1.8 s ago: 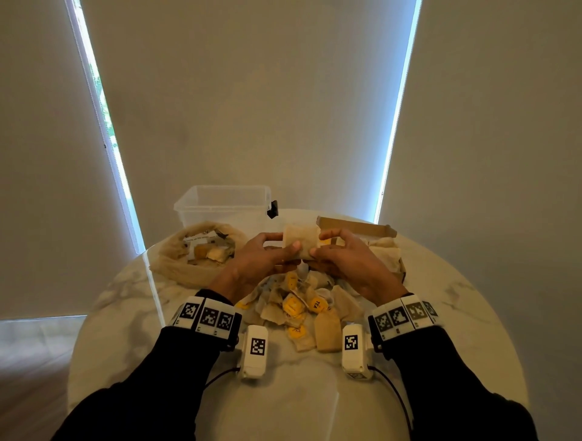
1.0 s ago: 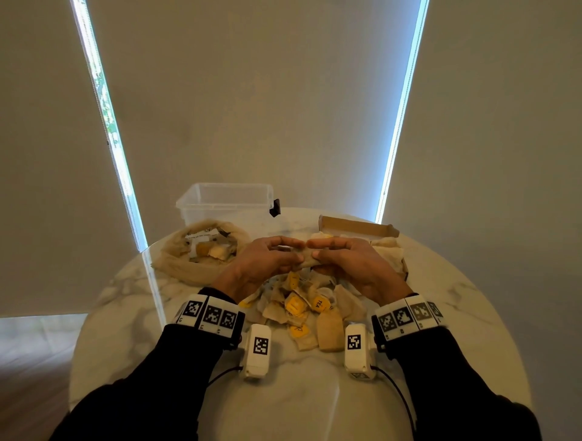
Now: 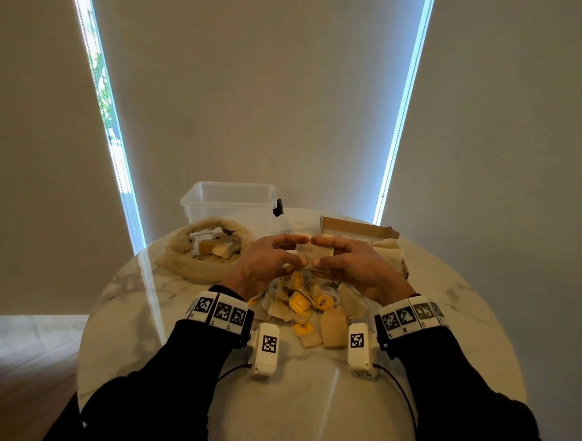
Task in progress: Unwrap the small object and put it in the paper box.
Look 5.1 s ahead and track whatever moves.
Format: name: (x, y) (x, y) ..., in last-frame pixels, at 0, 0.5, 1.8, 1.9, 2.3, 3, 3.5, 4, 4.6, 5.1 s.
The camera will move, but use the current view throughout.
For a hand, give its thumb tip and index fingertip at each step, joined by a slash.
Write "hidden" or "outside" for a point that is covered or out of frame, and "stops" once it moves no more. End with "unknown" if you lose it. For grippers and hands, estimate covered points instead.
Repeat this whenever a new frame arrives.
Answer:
pale tea bag: (314, 252) (331, 239) (346, 251) (347, 251) (344, 252) hidden hidden hidden hidden hidden
pale tea bag: (351, 301) (351, 301) (351, 301) (351, 301) (351, 301) (349, 284) (333, 258) (318, 243) (318, 257) (317, 255)
left hand: (306, 265)/(310, 241) (305, 245)/(306, 239) (301, 242)/(301, 237) (300, 242)/(301, 237) (295, 237)/(296, 232) (230, 229)/(225, 228) (327, 266)/(320, 260) (316, 253)/(314, 255) (312, 261)/(307, 248) (309, 264)/(303, 246)
right hand: (316, 264)/(312, 242) (334, 251)/(333, 228) (357, 259)/(349, 259) (357, 256)/(351, 256) (350, 255)/(345, 254) (343, 269)/(338, 258) (335, 238)/(338, 230) (325, 261)/(324, 257) (328, 265)/(318, 244) (324, 265)/(317, 239)

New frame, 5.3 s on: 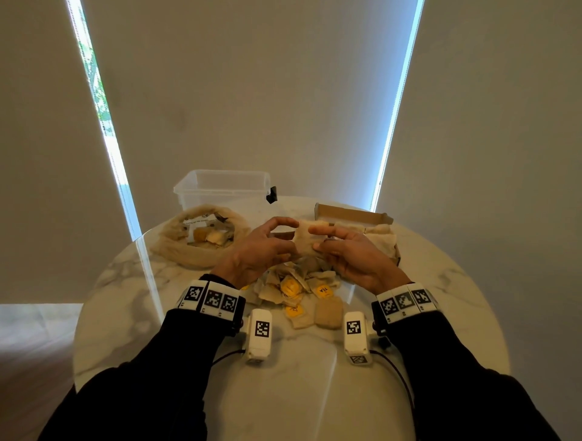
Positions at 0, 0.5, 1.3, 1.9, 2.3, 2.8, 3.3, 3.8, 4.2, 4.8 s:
pale tea bag: (308, 239) (308, 244) (306, 244) (345, 226) (343, 228) (347, 224) (344, 224) (341, 226) (341, 232) (340, 231)
left hand: (296, 254)/(299, 229) (298, 252)/(304, 238) (301, 248)/(307, 227) (296, 233)/(301, 226) (295, 233)/(300, 225) (294, 233)/(299, 225) stops
right hand: (317, 248)/(309, 232) (315, 249)/(309, 231) (317, 252)/(308, 238) (355, 233)/(348, 222) (357, 232)/(349, 222) (360, 214)/(351, 212) (358, 227)/(351, 215) (345, 231)/(347, 230) (343, 233)/(344, 230) (338, 234)/(343, 233)

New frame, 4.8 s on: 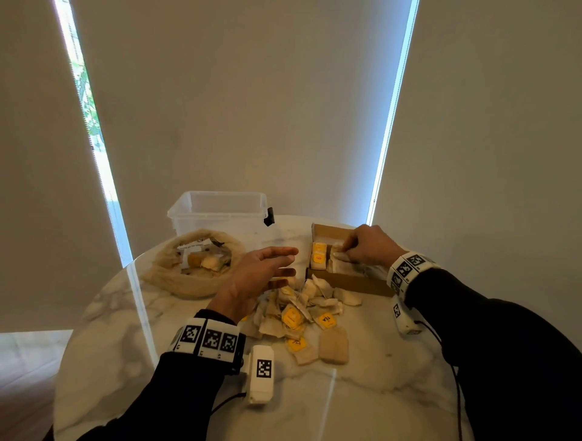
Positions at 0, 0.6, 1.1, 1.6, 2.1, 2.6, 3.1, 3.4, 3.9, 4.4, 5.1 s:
pale tea bag with yellow tag: hidden hidden hidden hidden hidden (208, 263) (234, 255) (262, 269) (305, 241) (316, 252) (307, 260)
left hand: (292, 256)/(297, 250) (281, 245)/(286, 239) (198, 266)/(193, 263) (213, 274)/(214, 252) (215, 268)/(213, 263) (208, 250)/(202, 255) (230, 242)/(229, 249) (259, 255)/(260, 259) (312, 248)/(301, 248) (306, 264)/(303, 250) (300, 261)/(291, 249)
right hand: (338, 257)/(343, 255) (328, 243)/(316, 239) (286, 255)/(276, 249) (286, 257)/(276, 251) (289, 258)/(280, 252) (291, 258)/(281, 253) (277, 261)/(271, 247) (273, 270)/(270, 259) (304, 239)/(313, 235) (323, 263)/(319, 257) (316, 261)/(309, 249)

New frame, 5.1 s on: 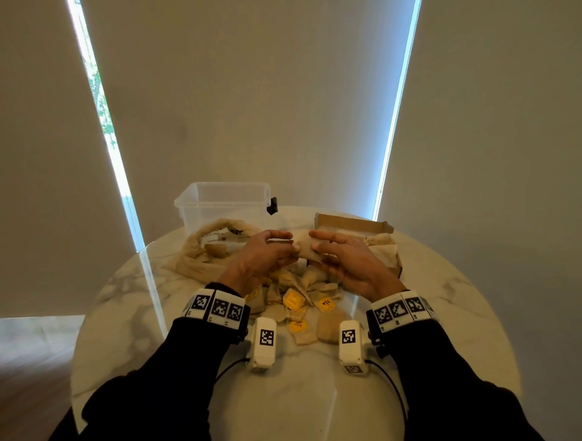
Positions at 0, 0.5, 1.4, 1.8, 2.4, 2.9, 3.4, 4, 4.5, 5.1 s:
pale tea bag with yellow tag: (307, 246) (309, 249) (309, 254) (312, 254) (365, 234) (374, 226) (374, 239) (373, 241) (373, 238) (375, 236)
left hand: (300, 247)/(292, 236) (300, 253)/(295, 236) (300, 254)/(305, 247) (301, 255)/(305, 245) (300, 243)/(306, 236) (298, 242)/(306, 236) (297, 241)/(305, 236) (298, 241)/(305, 238) (298, 241)/(305, 237) (290, 232)/(298, 230)
right hand: (316, 247)/(310, 235) (314, 248)/(308, 237) (317, 255)/(305, 240) (319, 258)/(308, 241) (376, 239)/(366, 226) (383, 230)/(379, 225) (384, 235)/(380, 232) (374, 244)/(374, 231) (375, 242)/(375, 233) (380, 236)/(372, 229)

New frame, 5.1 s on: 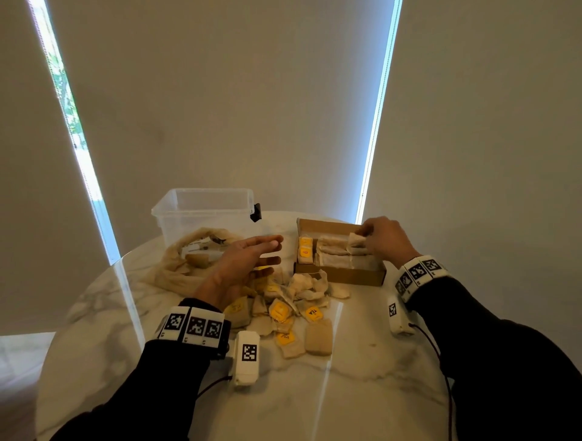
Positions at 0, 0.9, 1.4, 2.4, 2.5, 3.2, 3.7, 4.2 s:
beige sack with rolled rim: (195, 262) (206, 266) (197, 272) (194, 273) (188, 273) (199, 273) stops
small beige tea bag: hidden hidden hidden hidden (186, 270) (266, 277) hidden hidden
left hand: (275, 241)/(283, 238) (187, 265)/(193, 257) (180, 273)/(191, 242) (174, 284)/(180, 242) (175, 284)/(177, 243) (174, 289)/(182, 250) (175, 288)/(181, 243) (175, 291)/(181, 242)
right hand: (364, 241)/(356, 235) (240, 261)/(233, 255) (192, 263)/(203, 256) (182, 282)/(184, 276) (194, 274)/(195, 270) (275, 275)/(273, 268) (203, 267)/(186, 256) (189, 288)/(177, 284)

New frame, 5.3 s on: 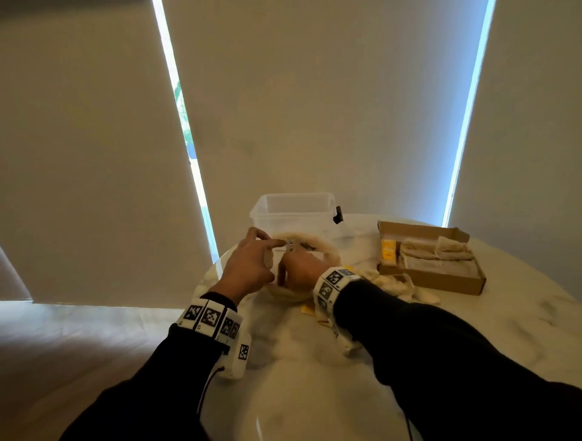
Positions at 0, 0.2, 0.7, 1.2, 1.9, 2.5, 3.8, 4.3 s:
beige sack with rolled rim: (296, 265) (282, 270) (284, 272) (284, 276) (273, 265) stops
tan tea bag: (408, 339) (408, 339) (408, 339) (408, 339) (408, 339) (408, 339) (389, 243) (388, 257)
left hand: (270, 279)/(283, 243) (263, 274)/(266, 260) (264, 277)/(262, 264) (263, 274)/(256, 267) (350, 318)/(356, 274) (371, 283)/(359, 275) (383, 262)/(380, 261) (361, 246)/(374, 237)
right hand: (281, 281)/(283, 282) (301, 261)/(292, 262) (307, 271)/(301, 270) (313, 271)/(307, 260) (377, 284)/(370, 277) (403, 315)/(410, 303) (400, 231)/(393, 231) (396, 241)/(389, 244)

